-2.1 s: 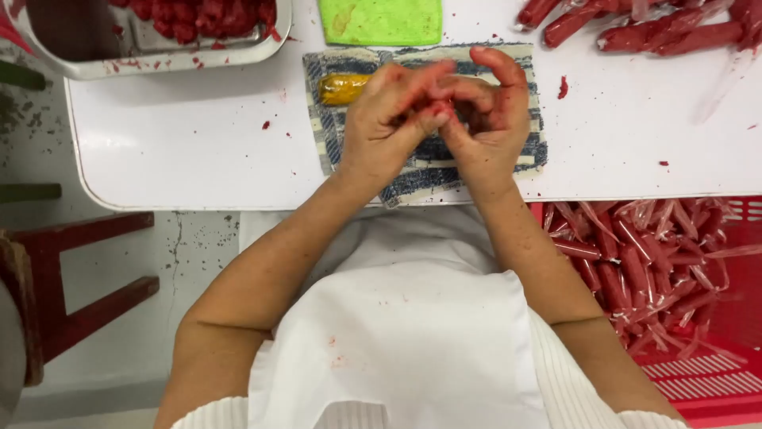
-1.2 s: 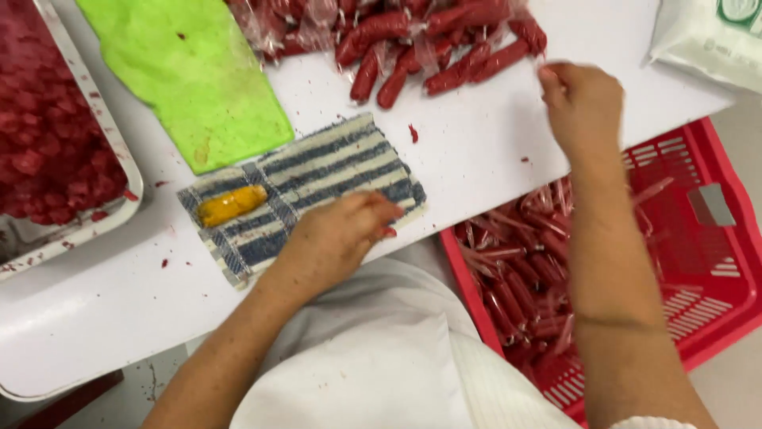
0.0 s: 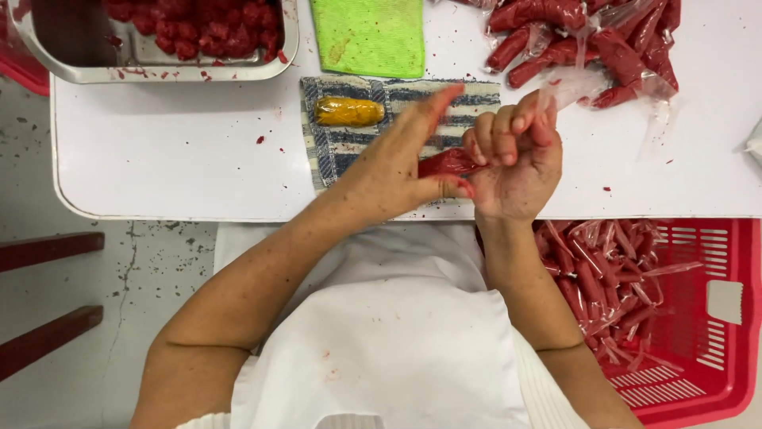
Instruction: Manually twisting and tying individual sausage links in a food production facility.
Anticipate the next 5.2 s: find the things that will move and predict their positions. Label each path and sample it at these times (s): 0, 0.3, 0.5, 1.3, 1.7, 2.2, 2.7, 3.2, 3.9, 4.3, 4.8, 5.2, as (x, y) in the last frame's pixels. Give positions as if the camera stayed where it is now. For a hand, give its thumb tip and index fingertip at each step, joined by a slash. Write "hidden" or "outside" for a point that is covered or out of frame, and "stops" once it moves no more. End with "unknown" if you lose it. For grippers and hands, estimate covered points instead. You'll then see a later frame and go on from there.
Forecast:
red sausage in clear casing: (450, 164) (429, 166) (421, 167) (416, 125) (401, 157) (345, 189) (232, 250) (291, 176) (460, 177) (424, 162) (419, 218) (428, 125)
left hand: (477, 198)/(461, 88) (457, 83)/(472, 100) (447, 61)/(452, 95) (424, 136)/(416, 103) (409, 162)/(400, 166) (348, 221)/(345, 205) (246, 251)/(234, 256) (315, 163)/(313, 192) (464, 175)/(480, 164) (394, 199)/(415, 222) (420, 198)/(430, 194) (439, 154)/(439, 173)
right hand: (542, 116)/(525, 128) (451, 138)/(455, 126) (444, 142)/(436, 157) (434, 129)/(418, 88) (414, 138)/(425, 142) (410, 110)/(406, 129) (439, 71)/(423, 87) (320, 136)/(291, 132) (472, 165)/(453, 171) (395, 207)/(391, 203) (459, 195)/(458, 193) (444, 141)/(447, 150)

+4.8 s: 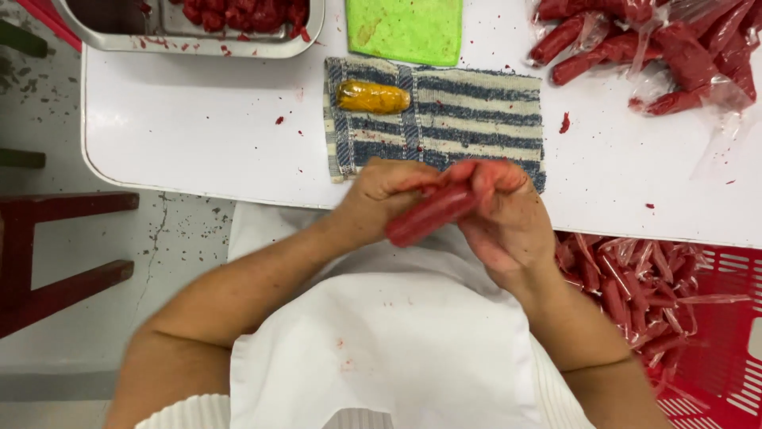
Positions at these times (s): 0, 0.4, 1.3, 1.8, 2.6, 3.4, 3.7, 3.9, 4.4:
red sausage in clear casing: (431, 213) (451, 113) (470, 152) (458, 165) hidden hidden hidden hidden hidden
red sausage in clear casing: (685, 57) (685, 57) (685, 57) (685, 57) (707, 59) (440, 171) (443, 172) (429, 185) (408, 186)
left hand: (435, 192)/(446, 189) (459, 146)/(456, 167) (474, 203)/(465, 177) (478, 165)/(483, 170) (496, 183)/(518, 184) (472, 185)/(476, 176) (459, 197)/(460, 185) (451, 200)/(440, 196) (432, 202)/(401, 205)
right hand: (477, 193)/(476, 190) (467, 132)/(469, 143) (475, 146)/(472, 135) (455, 169)/(455, 129) (680, 69)/(715, 56) (549, 198)/(559, 143) (569, 129)/(529, 128) (552, 116)/(511, 118) (439, 172)/(441, 168)

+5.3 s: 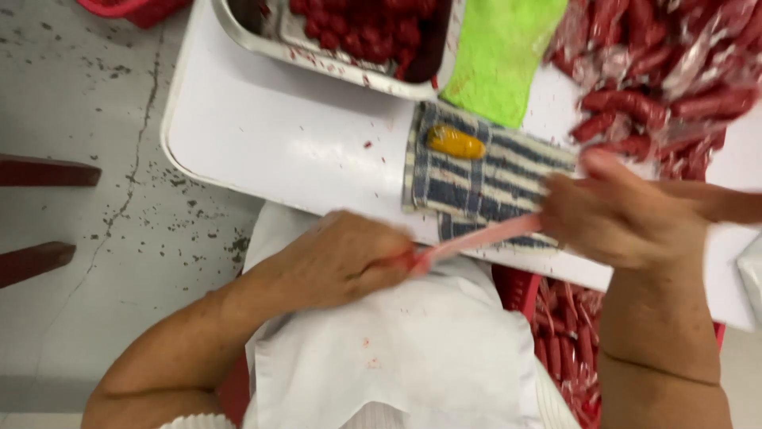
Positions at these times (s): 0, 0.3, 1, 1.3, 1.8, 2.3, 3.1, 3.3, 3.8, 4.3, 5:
red sausage in clear casing: (399, 260) (341, 252) (626, 227) (655, 267) (587, 243) (579, 309) (597, 214) (590, 227) (592, 249) (596, 239) hidden
left hand: (417, 267)/(380, 274) (372, 267)/(378, 270) (603, 169)/(621, 168) (650, 177)/(629, 187) (464, 161)/(458, 153) (474, 270)/(468, 278) (522, 211)/(514, 225) (513, 223)/(503, 239) (525, 251)/(519, 220) (535, 228)/(546, 207) (572, 257)/(604, 241)
right hand: (539, 227)/(557, 171) (541, 15)/outside (550, 178)/(541, 180) (547, 214)/(544, 231) (518, 209)/(511, 212) (520, 301)/(505, 303) (543, 199)/(539, 202) (534, 233)/(526, 236) (532, 229)/(524, 227) (514, 217)/(555, 194) (662, 319)/(670, 311)

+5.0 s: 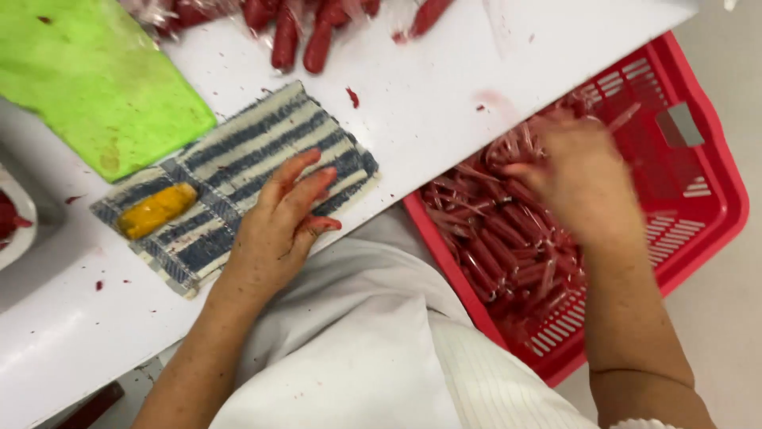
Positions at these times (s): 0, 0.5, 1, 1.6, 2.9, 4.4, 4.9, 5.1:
red sausage in clear casing: (430, 14) outside (259, 205) (196, 281) outside (242, 225) (193, 223) (161, 212)
left hand: (332, 213)/(336, 175) (272, 230)/(286, 217) (271, 221)/(274, 201) (214, 281)/(201, 298) outside (247, 291)/(260, 296) (254, 224)/(266, 231) (223, 233)/(237, 249)
right hand: (499, 162)/(512, 137) (452, 27)/(448, 14) (275, 173)/(264, 117) (198, 253)/(206, 245) unknown

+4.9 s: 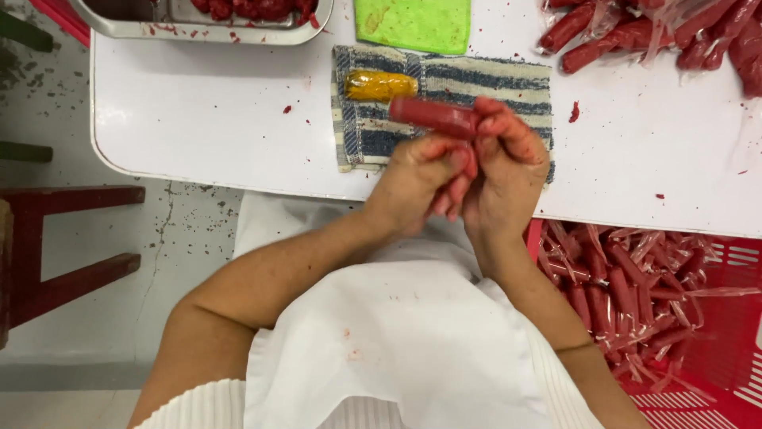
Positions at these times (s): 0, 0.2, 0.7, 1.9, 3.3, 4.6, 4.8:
red sausage in clear casing: (433, 117) (446, 91) (444, 158) (552, 234) hidden hidden hidden
red sausage in clear casing: (750, 62) (750, 62) hidden hidden (449, 193) (364, 182) (294, 254)
left hand: (466, 153)/(473, 165) (462, 142)/(458, 162) (461, 201)/(446, 149) (518, 173)/(530, 173) (466, 190)/(463, 210) (328, 184)/(322, 197) (253, 247)/(267, 253)
right hand: (479, 133)/(481, 137) (470, 122)/(463, 128) (457, 157)/(449, 169) (547, 226)/(530, 231) (547, 113)/(495, 92) (392, 101)/(416, 108) outside

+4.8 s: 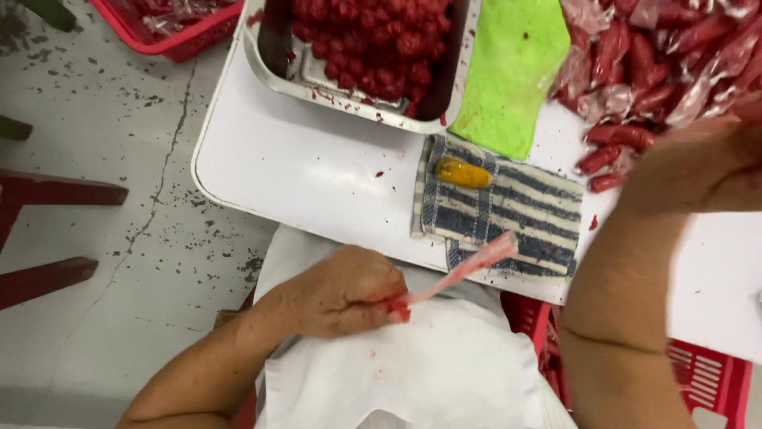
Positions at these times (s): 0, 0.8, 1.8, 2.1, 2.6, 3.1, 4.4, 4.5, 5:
red sausage in clear casing: (383, 306) (552, 245) (501, 232) (535, 326) (505, 205) (530, 241) (536, 292) (579, 308) hidden
left hand: (402, 306)/(391, 309) (600, 244)/(603, 232) (470, 254)/(468, 274) (493, 290)/(481, 297) (530, 235)/(526, 249) (521, 244)/(515, 252) (536, 219)/(527, 235) (551, 237)/(556, 247) (507, 223)/(532, 219)
right hand: (713, 82)/(707, 100) (549, 231)/(528, 239) (463, 264)/(465, 251) (536, 327)/(524, 328) (553, 224)/(548, 220) (535, 239)/(525, 254) (552, 276)/(518, 279) (590, 308)/(565, 302) (672, 177)/(662, 159)

